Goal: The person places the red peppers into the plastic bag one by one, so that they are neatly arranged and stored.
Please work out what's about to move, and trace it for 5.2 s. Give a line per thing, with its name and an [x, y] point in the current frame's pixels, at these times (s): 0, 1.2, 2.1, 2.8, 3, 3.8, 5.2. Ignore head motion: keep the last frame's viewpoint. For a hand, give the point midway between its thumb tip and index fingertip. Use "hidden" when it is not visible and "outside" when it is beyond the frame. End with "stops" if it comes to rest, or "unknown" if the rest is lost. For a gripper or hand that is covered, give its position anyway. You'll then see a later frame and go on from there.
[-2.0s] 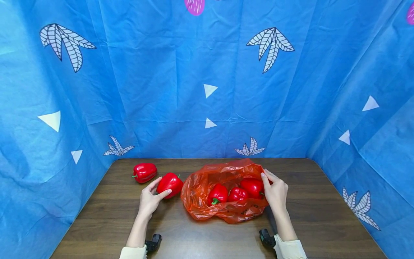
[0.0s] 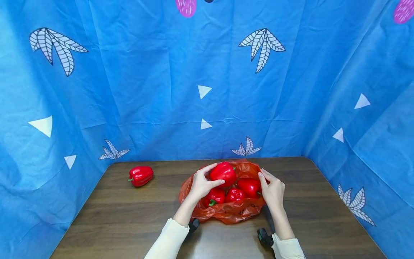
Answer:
left hand: [221, 172] [224, 178] [220, 174] [205, 167] [188, 165] [131, 166] [135, 176]

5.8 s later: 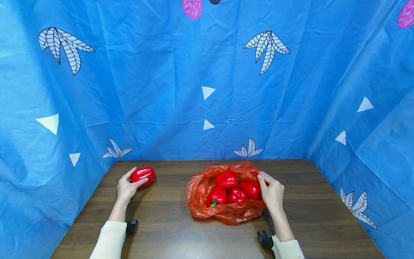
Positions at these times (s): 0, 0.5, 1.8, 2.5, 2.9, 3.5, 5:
red bell pepper: [143, 176] [145, 173] [220, 167] [234, 175] [238, 175] [244, 179] [243, 183]
left hand: [137, 175] [139, 170] [219, 164] [235, 172] [239, 172] [246, 178] [242, 180]

